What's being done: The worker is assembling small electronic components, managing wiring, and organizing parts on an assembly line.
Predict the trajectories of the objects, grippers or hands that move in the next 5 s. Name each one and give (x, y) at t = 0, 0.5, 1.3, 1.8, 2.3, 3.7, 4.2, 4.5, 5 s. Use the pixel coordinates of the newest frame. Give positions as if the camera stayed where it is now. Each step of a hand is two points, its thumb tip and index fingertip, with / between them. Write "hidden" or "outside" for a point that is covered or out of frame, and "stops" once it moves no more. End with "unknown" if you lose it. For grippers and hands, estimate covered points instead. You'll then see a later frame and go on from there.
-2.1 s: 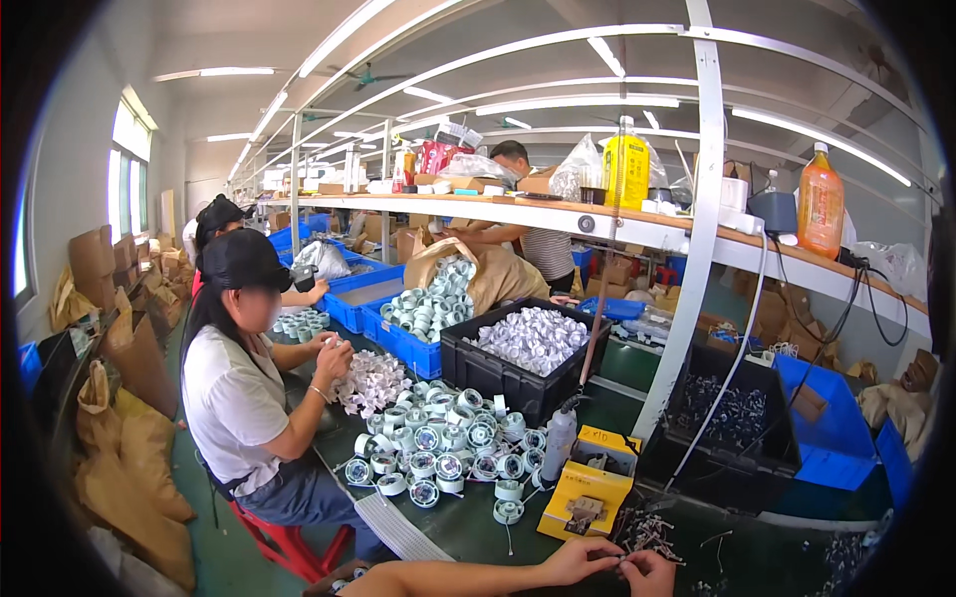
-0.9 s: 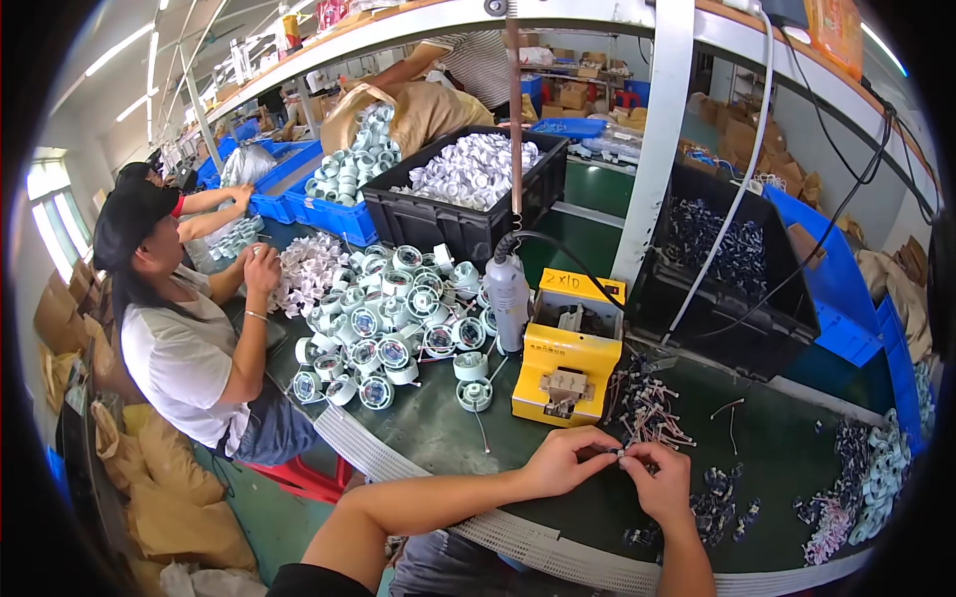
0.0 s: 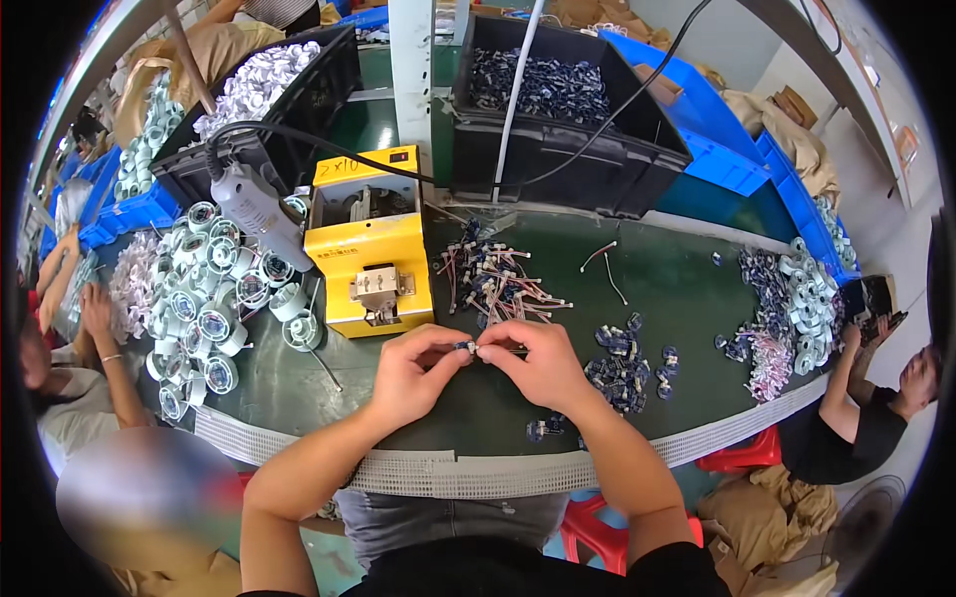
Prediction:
small blue circuit board: (465, 346) (466, 346) (467, 373) (502, 281) hidden hidden hidden hidden hidden
pink wire with white connectors: (481, 349) (482, 349) (477, 375) (514, 283) hidden hidden hidden hidden hidden
small blue circuit board: (536, 430) (536, 430) (536, 430) (536, 430) (519, 424) (466, 353) (467, 357) (469, 363) (481, 378)
pink wire with white connectors: (614, 279) (614, 279) (614, 279) (614, 279) (610, 260) (501, 361) (491, 365) (506, 374) (493, 380)
left hand: (464, 356)/(466, 341) (465, 355)/(466, 342) (463, 378)/(468, 365) (474, 357)/(465, 317) (507, 442)/(529, 433) (458, 362)/(461, 338) (464, 368)/(462, 343) (466, 371)/(466, 355) (475, 385)/(476, 371)
right hand: (484, 352)/(484, 343) (483, 355)/(483, 346) (479, 378)/(482, 367) (507, 291)/(507, 288) (612, 252)/(612, 252) (496, 367)/(493, 358) (486, 372)/(487, 363) (485, 373)/(491, 367) (494, 381)/(497, 372)

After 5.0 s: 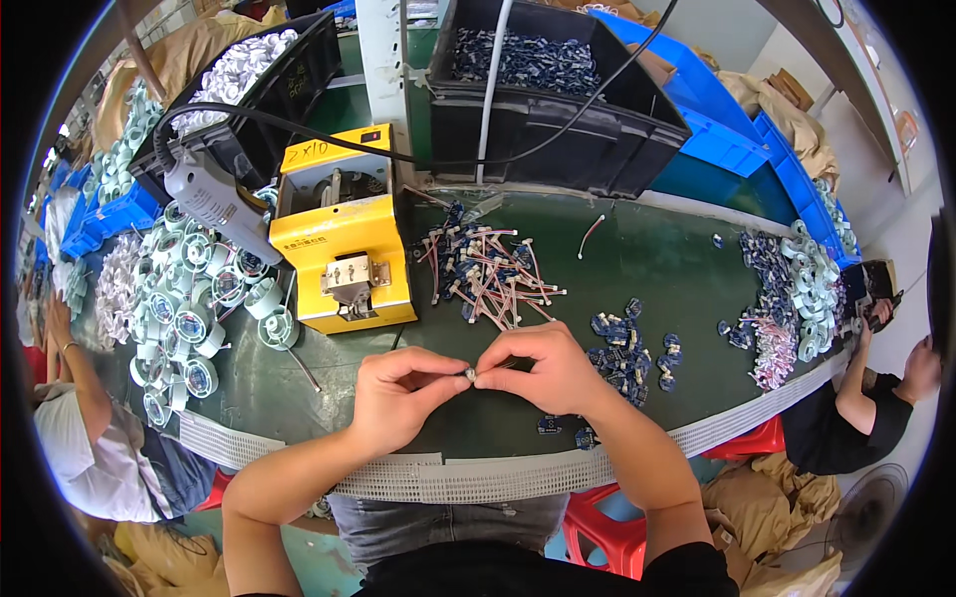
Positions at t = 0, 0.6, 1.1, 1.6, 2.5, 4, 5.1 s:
small blue circuit board: (466, 375) (490, 279) hidden hidden hidden hidden hidden
pink wire with white connectors: (480, 376) (503, 284) hidden hidden hidden hidden hidden
small blue circuit board: hidden hidden hidden hidden (468, 354) (468, 393) hidden
pink wire with white connectors: (590, 234) (590, 234) (590, 258) (592, 250) (504, 352) (511, 395) hidden
left hand: (460, 383)/(460, 367) (465, 360)/(442, 304) (542, 432)/(559, 406) (546, 409)/(566, 393) (467, 363)/(476, 344) (462, 396)/(468, 384) (508, 436)/(521, 424)
right hand: (481, 377)/(484, 368) (513, 284)/(508, 276) (589, 260)/(592, 254) (567, 245)/(559, 229) (501, 356)/(496, 343) (489, 400)/(489, 388) (744, 375)/(745, 370)

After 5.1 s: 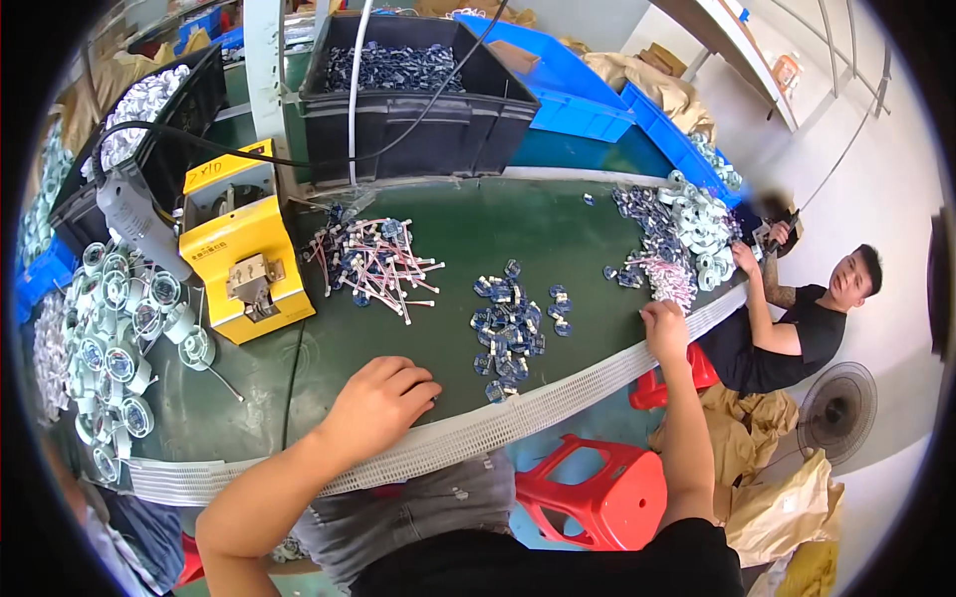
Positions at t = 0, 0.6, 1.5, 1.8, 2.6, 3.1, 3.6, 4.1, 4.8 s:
small blue circuit board: hidden (406, 376) (373, 324) (375, 320) (396, 322) (367, 340) (348, 325) (379, 319) (371, 329)
pink wire with white connectors: hidden (617, 321) (389, 324) (393, 319) (413, 318) (376, 337) hidden hidden (392, 330)
left hand: (426, 406)/(434, 391) (400, 371)/(407, 366) (374, 328)/(375, 316) (376, 327)/(375, 313) (392, 331)/(390, 314) (371, 346)/(366, 330) (345, 327)/(342, 319) (373, 329)/(375, 314) (371, 339)/(371, 321)
right hand: (648, 313)/(648, 309) (614, 320)/(615, 314) (392, 325)/(391, 321) (392, 321)/(395, 316) (411, 319)/(417, 318) (378, 339)/(379, 327) (376, 336)/(385, 332) (395, 331)/(402, 324) (390, 332)/(392, 325)

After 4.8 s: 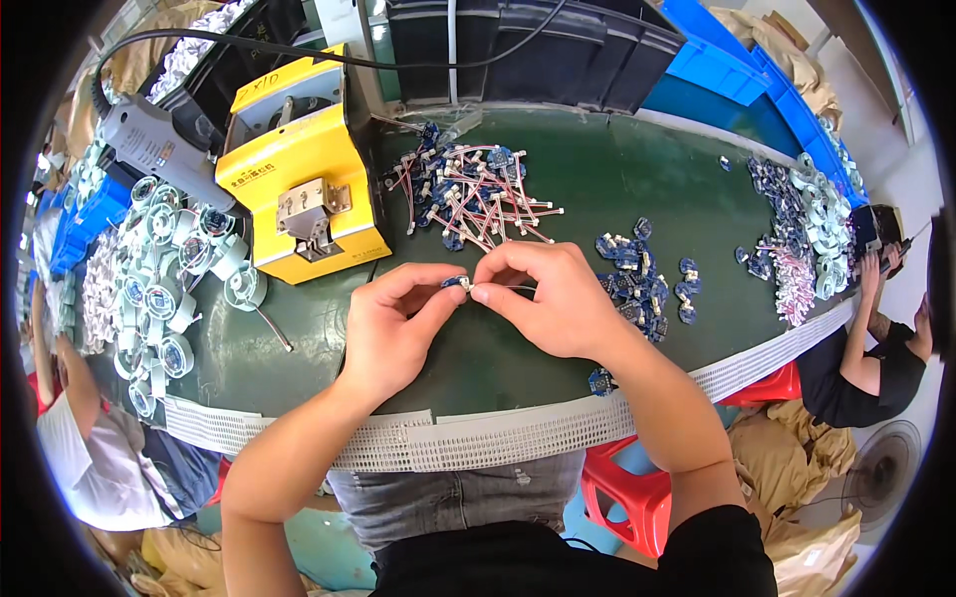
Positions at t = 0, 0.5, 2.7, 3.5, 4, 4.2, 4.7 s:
small blue circuit board: (456, 284) (431, 306) hidden hidden hidden hidden hidden
left hand: (454, 295)/(457, 273) (428, 315)/(433, 301) unknown
right hand: (480, 291)/(483, 281) (463, 322)/(465, 305) (516, 354)/(545, 360) (529, 367)/(547, 369) stops

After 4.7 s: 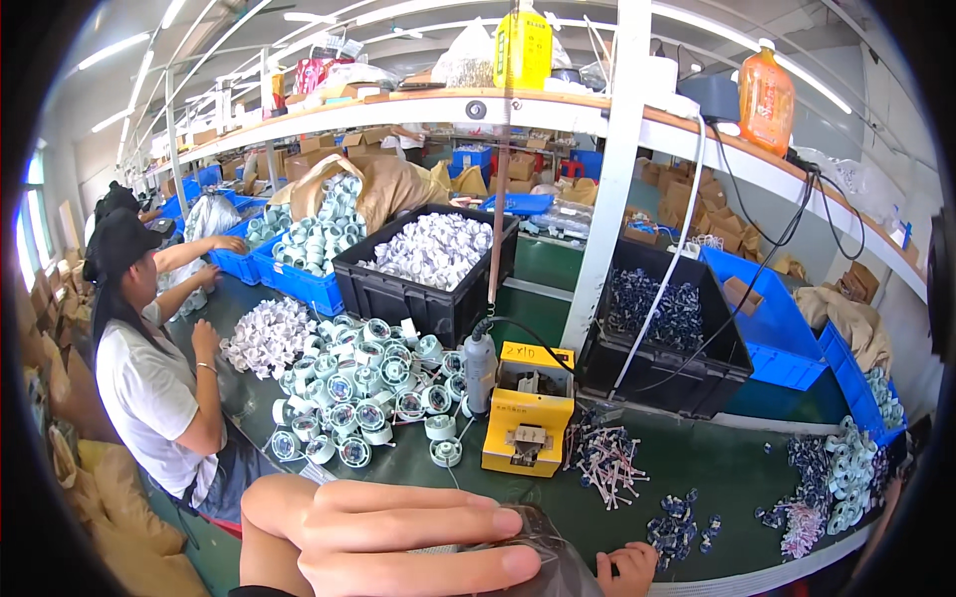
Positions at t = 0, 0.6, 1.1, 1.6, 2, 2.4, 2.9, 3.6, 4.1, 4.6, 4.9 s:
clear plastic cup of dark drink: (530, 555) (528, 569) (477, 408) (450, 55) hidden hidden hidden hidden hidden hidden hidden
white boxy device with brown strap: hidden hidden hidden hidden hidden (571, 192) (571, 192) (555, 255) (534, 265) (541, 216) (476, 179)
right hand: (602, 556)/(610, 558) (601, 556)/(610, 558) (602, 558)/(610, 562) (605, 559)/(613, 562) (605, 561)/(612, 564) (603, 560)/(612, 562) (583, 567)/(596, 569) (567, 569)/(590, 565) (570, 561)/(585, 567) (585, 551)/(596, 552) (518, 525)/(561, 513)

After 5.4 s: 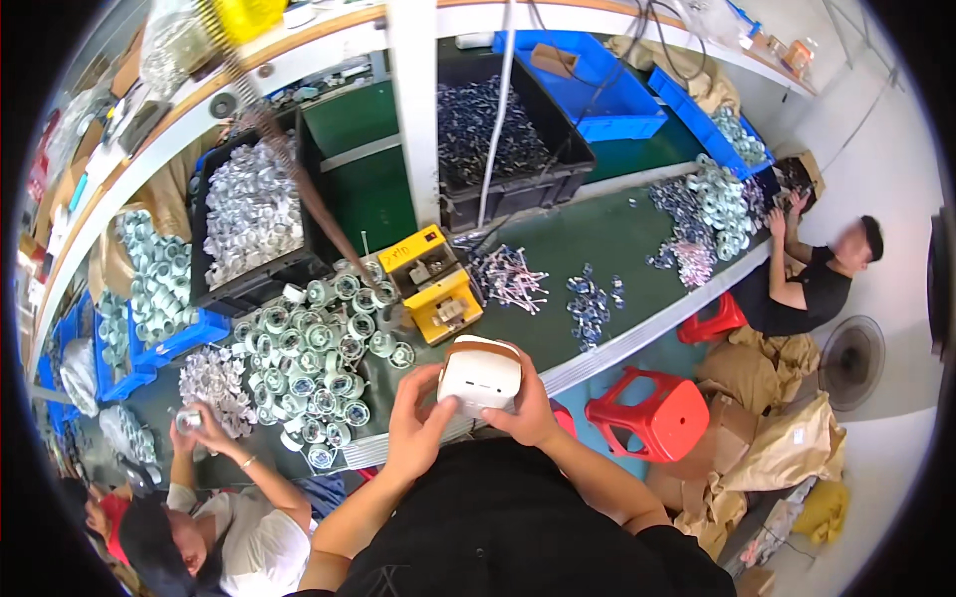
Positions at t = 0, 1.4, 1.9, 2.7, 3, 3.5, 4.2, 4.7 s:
white boxy device with brown strap: (481, 375) (534, 382) (533, 387) (528, 386) (525, 389) (525, 397) (515, 393) (573, 358)
left hand: (451, 400)/(437, 364) (489, 414)/(476, 363) (484, 426)/(473, 369) (482, 420)/(471, 369) (482, 421)/(470, 371) (485, 428)/(469, 377) (481, 428)/(466, 374) (523, 391)/(491, 292)
right hand: (479, 413)/(496, 343) (502, 410)/(532, 348) (496, 427)/(533, 354) (494, 420)/(529, 349) (494, 419)/(529, 350) (497, 426)/(528, 356) (496, 426)/(525, 353) (533, 388)/(534, 272)

